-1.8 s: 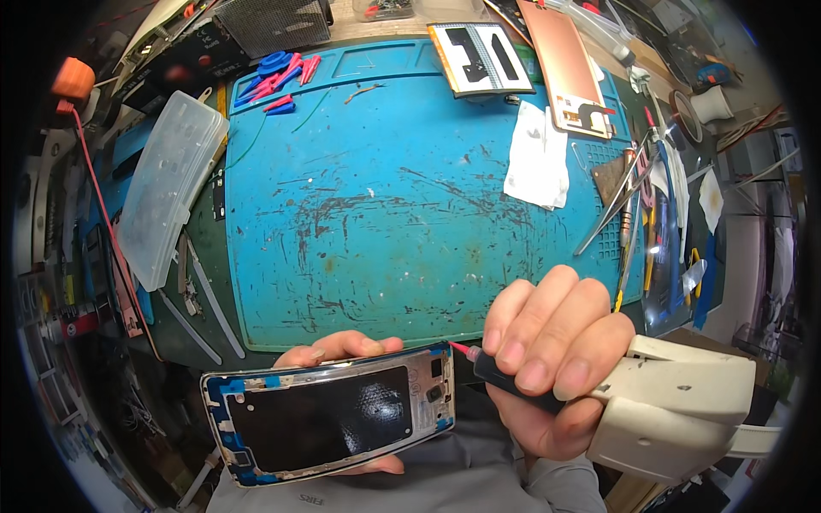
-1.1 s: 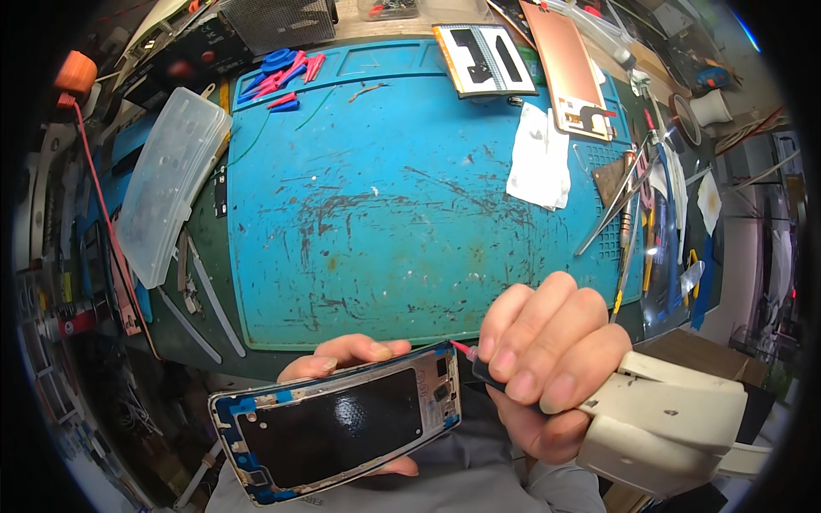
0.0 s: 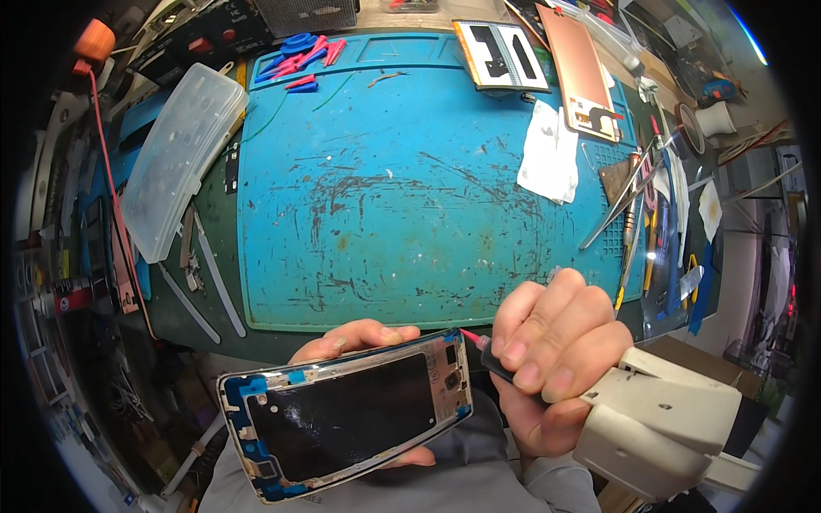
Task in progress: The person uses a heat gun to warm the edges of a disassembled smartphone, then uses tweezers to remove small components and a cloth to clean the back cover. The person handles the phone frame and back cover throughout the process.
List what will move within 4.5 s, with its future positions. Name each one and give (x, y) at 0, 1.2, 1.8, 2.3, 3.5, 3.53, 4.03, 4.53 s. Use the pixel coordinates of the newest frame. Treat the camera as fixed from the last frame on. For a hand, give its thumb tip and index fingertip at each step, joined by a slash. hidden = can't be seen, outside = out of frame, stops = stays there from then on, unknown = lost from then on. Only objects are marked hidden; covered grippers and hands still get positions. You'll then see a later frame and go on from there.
smartphone frame with black center: (348, 416) (376, 439) (354, 426) (349, 424) (340, 416) stops
cream glue dispenser gun with pink nozzle: hidden (633, 428) (609, 424) (597, 430) (596, 426) (595, 426) (599, 429) (603, 429)
left hand: (422, 496)/(349, 327) (462, 473)/(374, 365) (442, 463)/(380, 325) (457, 480)/(322, 340) (430, 501)/(342, 333) (429, 501)/(340, 334) (422, 480)/(368, 332) (436, 476)/(342, 339)

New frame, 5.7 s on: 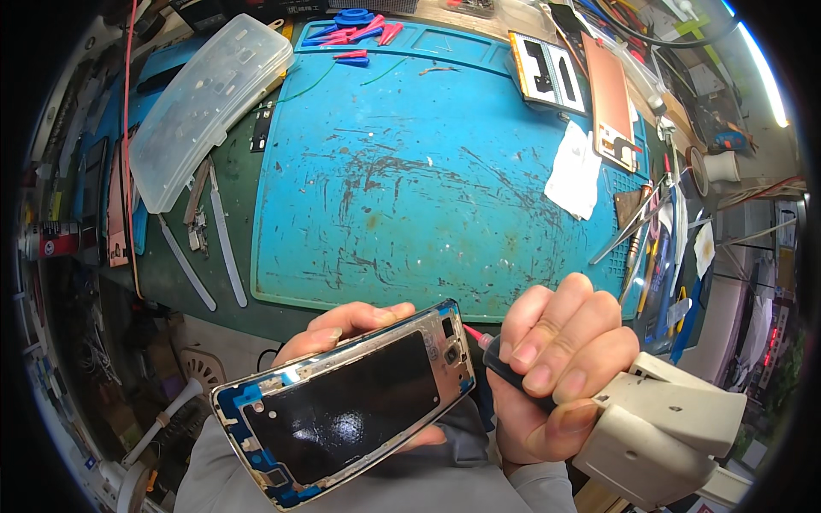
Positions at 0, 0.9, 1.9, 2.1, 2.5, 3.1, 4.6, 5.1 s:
cream glue dispenser gun with pink nozzle: (634, 422) (632, 433) (632, 448) (631, 451) (632, 454) (632, 460) (626, 467) (616, 422)
left hand: (431, 467)/(359, 320) (433, 453)/(381, 308) (434, 474)/(393, 322) (440, 472)/(394, 322) (438, 466)/(391, 319) (420, 477)/(382, 317) (443, 455)/(403, 312) (438, 410)/(329, 338)
right hand: (569, 443)/(567, 392) (563, 456)/(566, 403) (560, 465)/(565, 417) (560, 468)/(564, 421) (558, 469)/(564, 425) (557, 481)/(565, 436) (555, 482)/(561, 438) (541, 464)/(521, 369)

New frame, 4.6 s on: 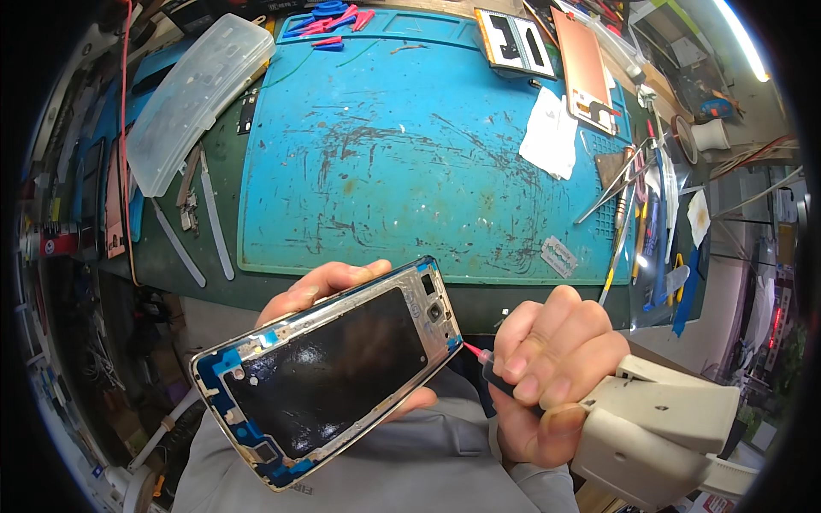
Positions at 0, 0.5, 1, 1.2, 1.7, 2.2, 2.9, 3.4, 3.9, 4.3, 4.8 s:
smartphone frame with black center: (333, 371) (322, 362) (381, 354) (447, 364) (416, 393) (414, 398) (418, 383) (422, 390) (430, 384) stops
cream glue dispenser gun with pink nozzle: (629, 426) (615, 384) (576, 363) (607, 361) (575, 358) (559, 352) (712, 348) (656, 368) (636, 369) (630, 367) (625, 372)
left hand: (430, 425)/(380, 271) (426, 380)/(299, 284) (296, 319)/(406, 265) (382, 344)/(384, 280) (351, 374)/(471, 332) (359, 397)/(449, 316) (358, 336)/(476, 327) (342, 342)/(483, 336) (350, 349)/(486, 337) unknown
right hand: (546, 443)/(552, 397) (537, 433)/(506, 329) (510, 435)/(467, 362) (543, 432)/(512, 356) (524, 437)/(467, 370) (513, 432)/(471, 341) (653, 375)/(669, 253) (593, 407)/(593, 314) (559, 412)/(564, 331) (538, 413)/(550, 331) (530, 411)/(545, 335)

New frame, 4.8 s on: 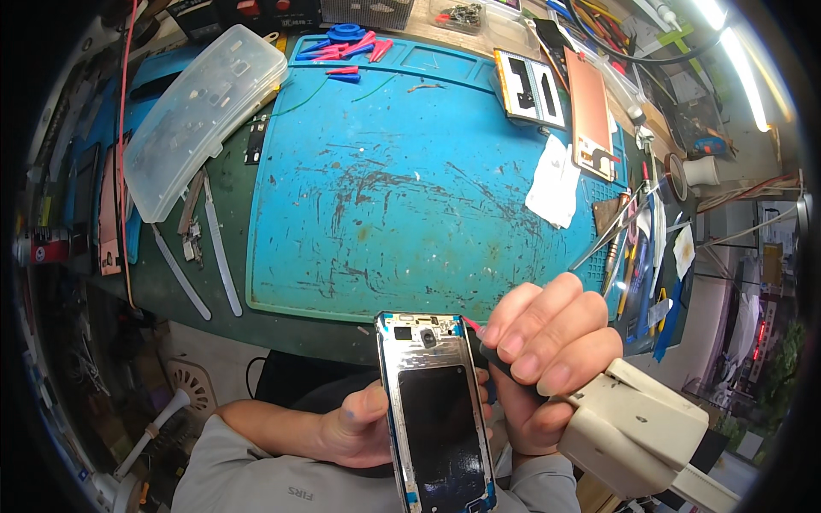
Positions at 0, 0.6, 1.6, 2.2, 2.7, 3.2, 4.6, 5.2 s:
cream glue dispenser gun with pink nozzle: (612, 419) (610, 422) (620, 411) (622, 414) (623, 415) (626, 419) (627, 435) (628, 441)
left hand: (365, 388)/(481, 372) (381, 406)/(472, 369) (368, 411)/(473, 368) (378, 400)/(471, 370) (379, 396)/(469, 367) (382, 398)/(466, 358) (368, 400)/(468, 364) (376, 397)/(467, 363)
right hand: (537, 452)/(547, 386) (537, 449)/(548, 390) (553, 431)/(552, 379) (553, 430)/(548, 378) (556, 434)/(549, 381) (555, 436)/(552, 383) (563, 449)/(555, 398) (564, 458)/(556, 408)

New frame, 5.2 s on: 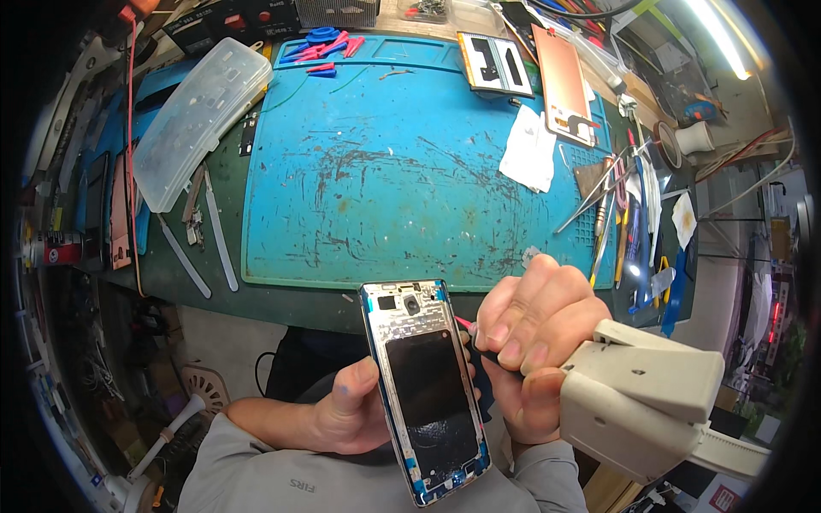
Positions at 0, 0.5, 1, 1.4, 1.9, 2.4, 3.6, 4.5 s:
smartphone frame with black center: (423, 389) (423, 388) (423, 388) (424, 387) (425, 387) (426, 388) (427, 389) (404, 399)
cream glue dispenser gun with pink nozzle: (617, 395) (616, 406) (621, 416) (623, 422) (625, 433) (626, 444) (630, 469) (681, 427)
left hand: (356, 360)/(459, 336) (358, 362)/(462, 336) (357, 359)/(464, 343) (355, 362)/(466, 344) (358, 363)/(464, 339) (362, 366)/(464, 334) (358, 371)/(462, 334) (343, 393)/(447, 331)
right hand: (536, 409)/(535, 362) (533, 423)/(538, 373) (534, 429)/(540, 385) (540, 438)/(542, 395) (544, 454)/(546, 404) (545, 463)/(549, 416) (555, 489)/(559, 443) (648, 434)/(698, 349)

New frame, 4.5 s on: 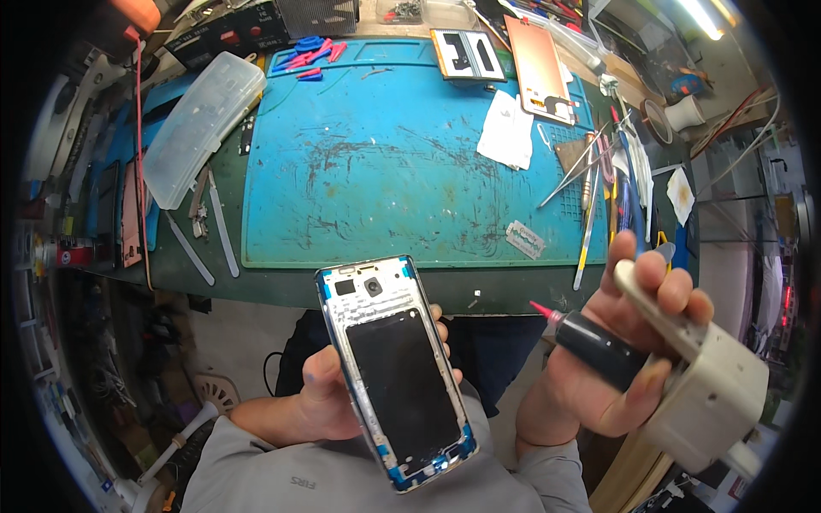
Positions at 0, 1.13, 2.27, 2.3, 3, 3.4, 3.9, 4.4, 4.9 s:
smartphone frame with black center: (393, 372) (357, 257) stops
cream glue dispenser gun with pink nozzle: (682, 387) (659, 317) (648, 316) (648, 315) (652, 311) (653, 308) (655, 303) stops
left hand: (326, 355)/(439, 311) (277, 275)/(395, 198) stops
right hand: (647, 398)/(691, 299) (601, 367)/(583, 302) (566, 365)/(561, 297) (565, 365)/(560, 296) (550, 354)/(557, 294) (551, 347)/(555, 296) (548, 341)/(556, 298) (541, 339)/(557, 297) (544, 335)/(559, 294)

